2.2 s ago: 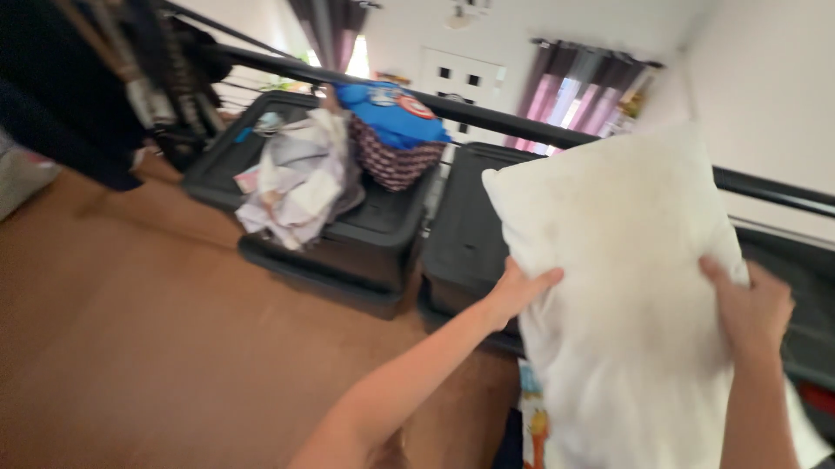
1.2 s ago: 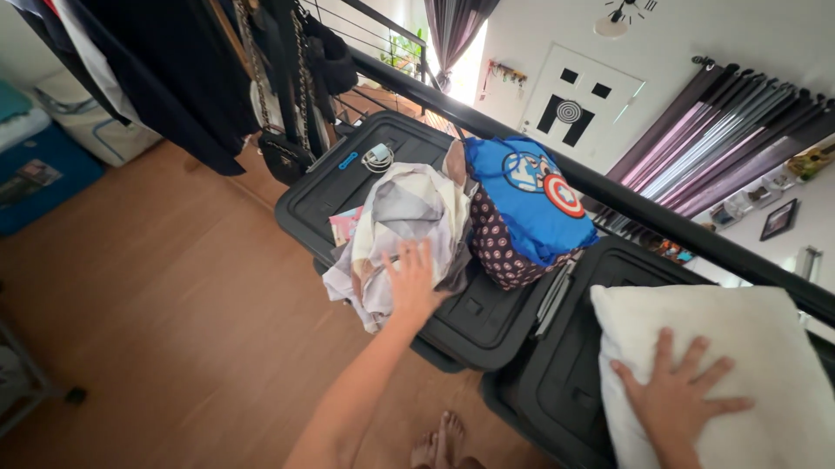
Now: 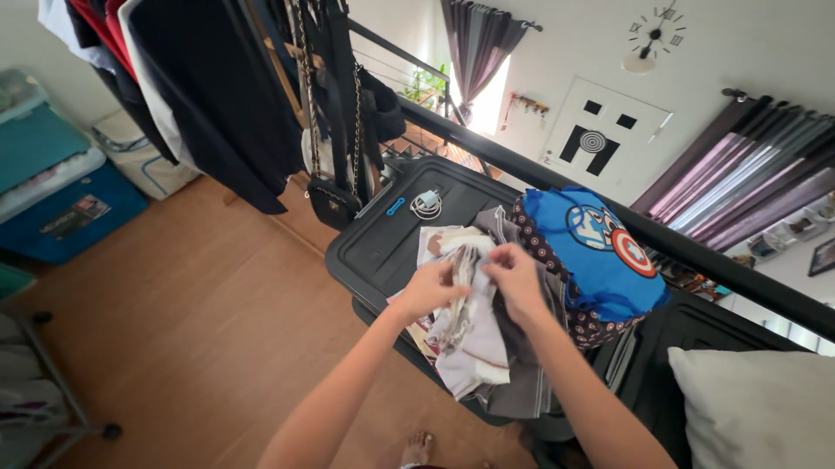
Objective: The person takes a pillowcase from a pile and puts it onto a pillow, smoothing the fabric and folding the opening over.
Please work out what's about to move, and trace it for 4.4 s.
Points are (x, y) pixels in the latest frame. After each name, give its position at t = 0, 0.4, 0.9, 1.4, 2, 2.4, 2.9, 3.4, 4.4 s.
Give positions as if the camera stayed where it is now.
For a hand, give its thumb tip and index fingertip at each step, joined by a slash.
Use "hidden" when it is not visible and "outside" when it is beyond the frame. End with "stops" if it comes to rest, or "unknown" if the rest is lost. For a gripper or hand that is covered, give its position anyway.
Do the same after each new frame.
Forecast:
purple, brown and cream checkered pillowcase: (467, 293) (473, 290) (494, 252) (566, 284) (722, 274) outside outside outside outside
left hand: (467, 291)/(465, 283) (454, 245)/(454, 252) (354, 206)/(361, 201) (354, 186)/(387, 179) (677, 204)/(656, 121) (735, 237)/(696, 228) outside outside outside
right hand: (482, 267)/(489, 256) (498, 278)/(504, 273) (661, 235)/(643, 229) (778, 226)/(769, 224) (717, 156)/(689, 140) outside outside outside unknown

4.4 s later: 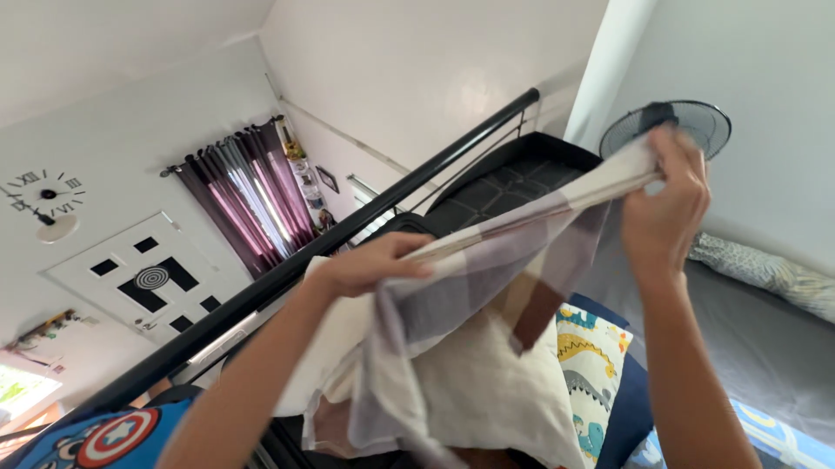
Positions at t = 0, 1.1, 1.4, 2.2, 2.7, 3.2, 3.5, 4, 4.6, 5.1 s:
purple, brown and cream checkered pillowcase: (463, 287) (421, 309) (416, 302) (425, 300) (427, 300) (435, 299) (399, 296) (438, 280) (412, 285) (413, 296)
left hand: (428, 273)/(447, 262) (378, 227)/(390, 237) (366, 229)/(374, 213) (368, 214)/(402, 233) (406, 275)/(409, 252) (342, 272)/(352, 268) (294, 252)/(313, 250) (418, 238)/(454, 218) (304, 270)/(309, 265) (409, 347)/(429, 319)
right hand: (638, 172)/(653, 127) (520, 242)/(527, 225) (412, 240)/(413, 245) (361, 267)/(395, 229) (451, 252)/(432, 246) (523, 253)/(499, 242) (518, 280)/(515, 260) (396, 289)/(392, 284) (508, 245)/(498, 250) (514, 250)/(506, 247)

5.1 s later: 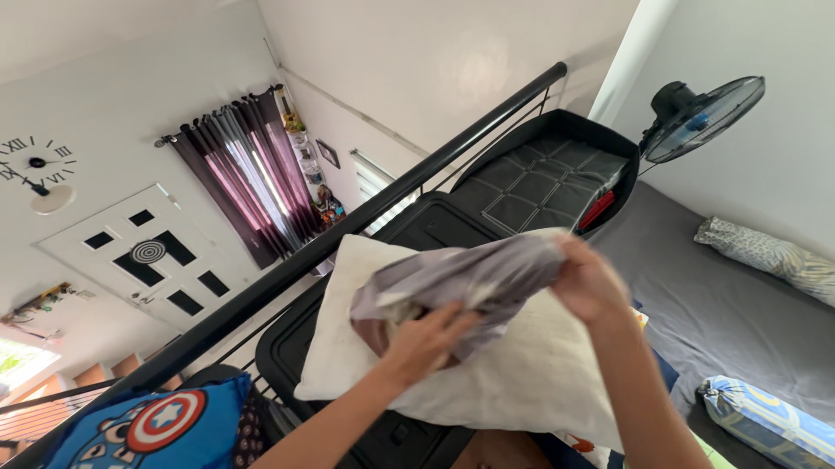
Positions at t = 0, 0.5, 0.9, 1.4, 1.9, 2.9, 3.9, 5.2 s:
purple, brown and cream checkered pillowcase: (457, 289) (462, 300) (477, 313) (547, 315) outside outside outside outside
left hand: (456, 341)/(479, 314) (333, 268)/(343, 261) (405, 381)/(424, 319) (585, 397)/(605, 359) (690, 364)/(731, 369) (794, 466)/(777, 444) (793, 422)/(824, 441) (684, 438)/(686, 433)
right hand: (562, 244)/(553, 241) (636, 284)/(629, 282) (600, 320)/(630, 297) (610, 380)/(602, 359) outside outside outside outside

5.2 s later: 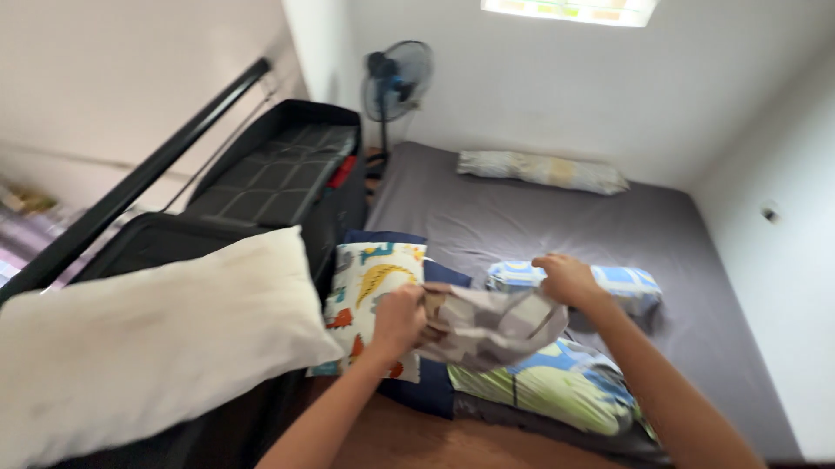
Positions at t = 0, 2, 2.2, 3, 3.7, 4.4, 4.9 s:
white pillow: (163, 341) (518, 275) (527, 289) (579, 382) (579, 374) (537, 356) (578, 350)
purple, brown and cream checkered pillowcase: (489, 326) (213, 314) (307, 307) (581, 229) (578, 268) (542, 219) (621, 223)
left hand: (418, 304)/(421, 300) (248, 173)/(279, 119) (374, 214)/(421, 164) (608, 269)/(686, 248) (569, 363)/(587, 294) (495, 282)/(504, 264) (496, 271)/(488, 233)
right hand: (549, 280)/(533, 263) (608, 178)/(603, 165) unknown

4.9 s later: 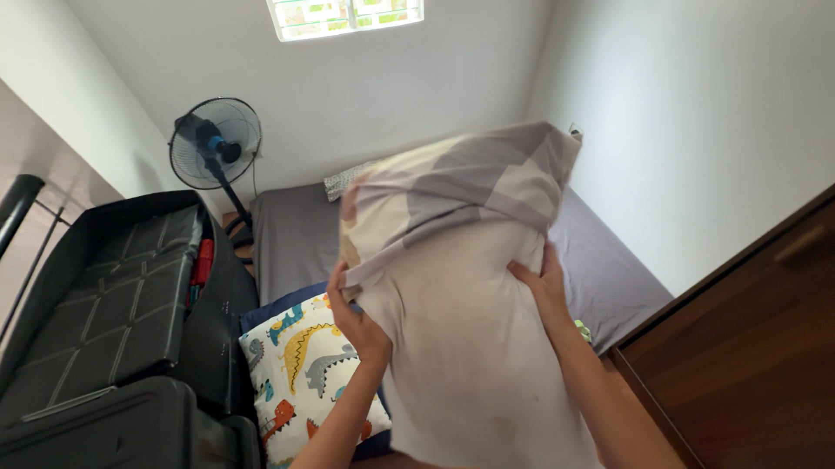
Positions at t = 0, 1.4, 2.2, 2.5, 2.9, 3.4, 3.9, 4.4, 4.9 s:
white pillow: (463, 326) (470, 358) (465, 331) (473, 329) (474, 316) (463, 320) (462, 329) (446, 354) (432, 335)
purple, brown and cream checkered pillowcase: (450, 195) (421, 268) (421, 215) (437, 219) (449, 206) (450, 211) (433, 205) (438, 244) (417, 229)
left hand: (372, 290)/(346, 259) (405, 229)/(405, 198) (445, 257)/(446, 248) (466, 302)/(463, 291) (391, 319)/(388, 306) (463, 306)/(437, 255) (422, 286)/(420, 258) (398, 307)/(401, 309) (384, 302)/(392, 306)
right hand: (511, 264)/(511, 247) (473, 304)/(479, 290) (475, 272)/(492, 261) (498, 261)/(509, 255) (506, 245)/(518, 228) (493, 248)/(508, 234) (506, 245)/(511, 228) (463, 287)/(472, 286) (508, 301)/(505, 299)

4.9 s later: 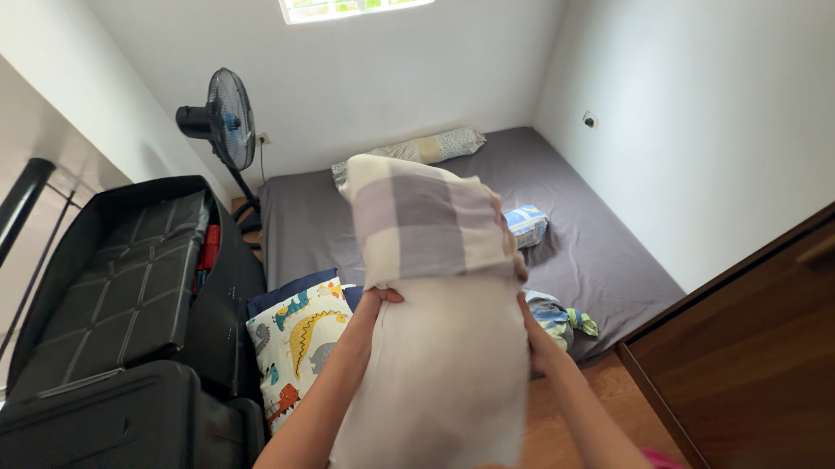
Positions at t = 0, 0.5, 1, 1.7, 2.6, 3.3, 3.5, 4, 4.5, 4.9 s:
white pillow: (441, 332) (472, 341) (490, 361) (474, 386) (459, 349) (440, 298) (454, 261) (500, 253) (527, 282) (471, 287)
purple, brown and cream checkered pillowcase: (428, 224) (457, 226) (441, 256) (388, 339) (447, 254) (502, 329) (509, 322) (560, 330) (490, 390) (434, 401)
left hand: (393, 298)/(401, 302) (418, 288)/(403, 252) (492, 303)/(501, 299) (443, 302)/(444, 284) (424, 280)/(425, 262) (395, 327)/(418, 323) (412, 306)/(422, 305) (480, 350)/(474, 325) (467, 362)/(475, 338) (421, 343)/(423, 333)
right hand: (520, 300)/(517, 297) (469, 303)/(468, 284) (484, 304)/(493, 295) (524, 333)/(520, 313) (467, 263)/(463, 258) (509, 218)/(507, 210) (537, 214)/(533, 203) (600, 204)/(599, 185) (633, 230)/(630, 212) (547, 249)/(538, 244)

